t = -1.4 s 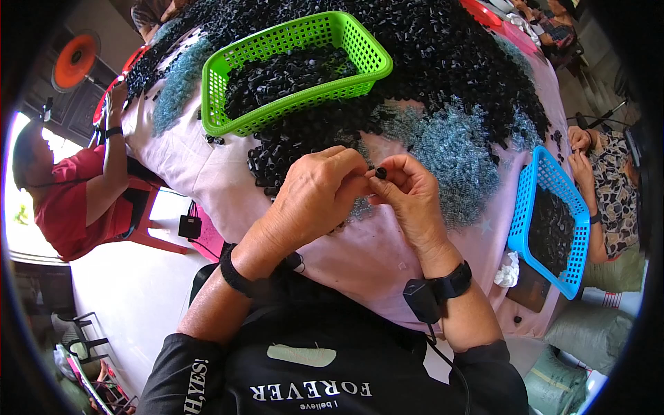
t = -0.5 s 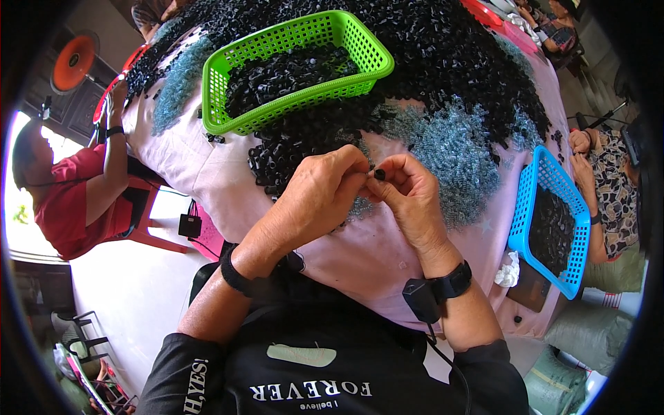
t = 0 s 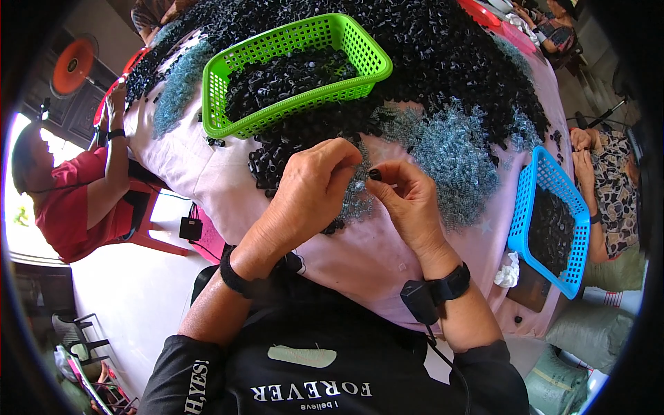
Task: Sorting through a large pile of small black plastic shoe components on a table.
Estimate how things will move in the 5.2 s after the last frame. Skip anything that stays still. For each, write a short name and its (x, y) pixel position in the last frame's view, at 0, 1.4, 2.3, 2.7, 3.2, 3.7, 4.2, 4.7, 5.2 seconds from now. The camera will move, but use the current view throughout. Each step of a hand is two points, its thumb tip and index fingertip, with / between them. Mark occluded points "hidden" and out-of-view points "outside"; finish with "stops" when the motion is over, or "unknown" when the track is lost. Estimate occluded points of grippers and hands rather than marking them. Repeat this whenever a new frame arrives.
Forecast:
small black plastic insert: hidden hidden hidden hidden hidden hidden hidden (333, 230) (343, 196)
left hand: (348, 169)/(353, 159) (317, 164)/(327, 156) (309, 178)/(318, 171) (313, 189)/(316, 186) (314, 182)/(315, 179) (295, 168)/(298, 158) (301, 201)/(303, 195) (322, 234)/(323, 229) (338, 202)/(337, 196)

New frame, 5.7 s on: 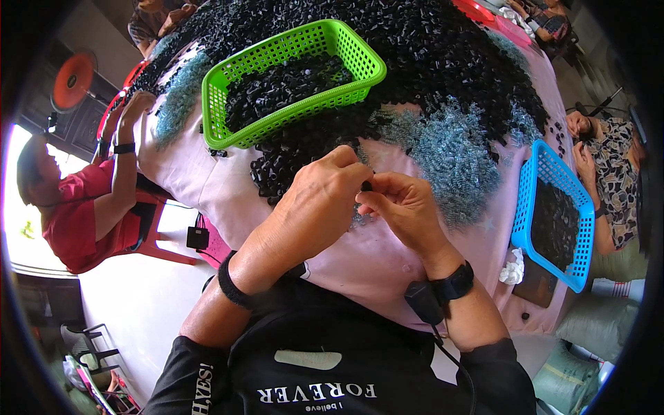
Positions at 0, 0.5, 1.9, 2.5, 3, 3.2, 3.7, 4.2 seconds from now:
small black plastic part: (366, 187) (367, 187) (367, 180) (371, 183) (376, 181) (381, 180) (376, 177) hidden
left hand: (355, 185)/(360, 181) (361, 179)/(358, 173) (366, 195)/(367, 167) (371, 199)/(370, 173) (374, 197)/(373, 168) (377, 194)/(381, 163) (373, 192)/(377, 161) (373, 180)/(374, 170)
right hand: (360, 195)/(357, 185) (360, 196)/(357, 187) (372, 177)/(360, 179) (374, 178)/(363, 188) (381, 174)/(363, 191) (389, 169)/(368, 184) (385, 174)/(366, 183) (376, 185)/(361, 180)

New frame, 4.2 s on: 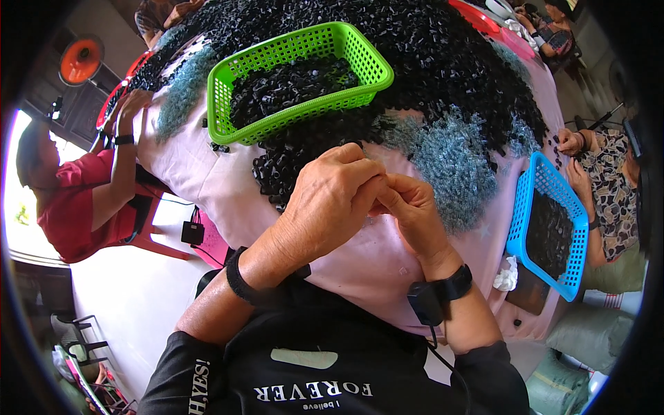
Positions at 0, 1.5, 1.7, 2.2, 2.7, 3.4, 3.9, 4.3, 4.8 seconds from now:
left hand: (377, 183)/(378, 173) (372, 188)/(391, 171) (381, 187)/(396, 155) (375, 195)/(377, 167) (382, 194)/(379, 181) (277, 108)/(272, 86) (298, 176)/(300, 164) (317, 175)/(317, 165) (382, 169)/(387, 155)
right hand: (378, 188)/(363, 183) (382, 183)/(367, 189) (389, 177)/(373, 183) (385, 179)/(370, 182) (392, 175)/(376, 181) (419, 160)/(392, 163) (408, 165)/(391, 165) (391, 176)/(380, 173) (410, 161)/(403, 155)

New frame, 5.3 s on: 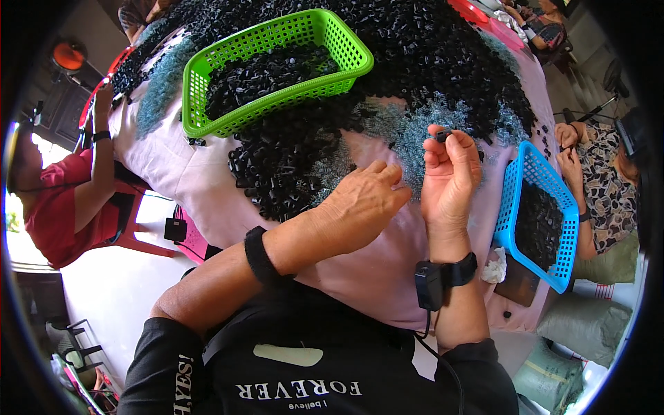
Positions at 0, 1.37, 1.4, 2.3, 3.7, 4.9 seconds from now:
small black plastic part: (441, 136) (420, 140) (420, 140) hidden hidden (390, 148)
left hand: (377, 206)/(406, 195) (374, 197)/(387, 190) (373, 196)/(386, 190) (368, 159)/(378, 138) (374, 153)/(376, 150) (358, 151)/(360, 141)
right hand: (451, 137)/(450, 131) (420, 141)/(422, 128) (419, 142)/(421, 130) (377, 156)/(378, 158) (384, 152)/(382, 161) (389, 153)/(385, 136)

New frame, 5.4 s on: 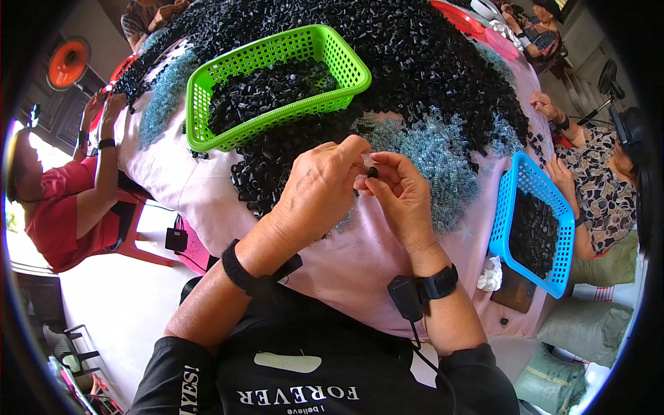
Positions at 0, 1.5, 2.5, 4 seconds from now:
small black plastic part: (372, 172) (416, 154) (382, 169) (369, 175)
left hand: (356, 164)/(362, 149) (365, 190)/(384, 173) (313, 153)/(320, 147) (299, 169)/(307, 161)
right hand: (367, 176)/(370, 157) (412, 155)/(412, 143) (380, 174)/(376, 161) (368, 181)/(365, 166)

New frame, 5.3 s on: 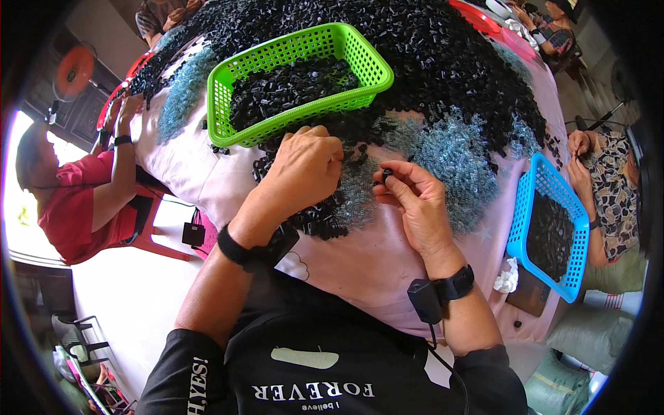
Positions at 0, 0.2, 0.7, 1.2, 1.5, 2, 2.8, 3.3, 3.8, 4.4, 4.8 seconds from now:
small black plastic insert: hidden (361, 158) (378, 170) (378, 173) (377, 174) (377, 172) hidden hidden hidden hidden hidden
left hand: (332, 164)/(333, 160) (347, 164)/(349, 157) (367, 172)/(370, 163) (375, 175)/(380, 168) (371, 174)/(377, 170) (374, 168)/(380, 163) (383, 177)/(399, 155) (386, 193)/(394, 162) (382, 187)/(391, 155) (386, 190)/(389, 160) (385, 191)/(392, 165)
right hand: (387, 178)/(382, 163) (383, 183)/(376, 169) (380, 184)/(372, 171) (385, 180)/(376, 173) (384, 181)/(375, 174) (382, 183)/(371, 176) (389, 178)/(379, 174) (394, 174)/(383, 171) (393, 175)/(381, 175) (394, 175)/(384, 178) (392, 176)/(384, 182)

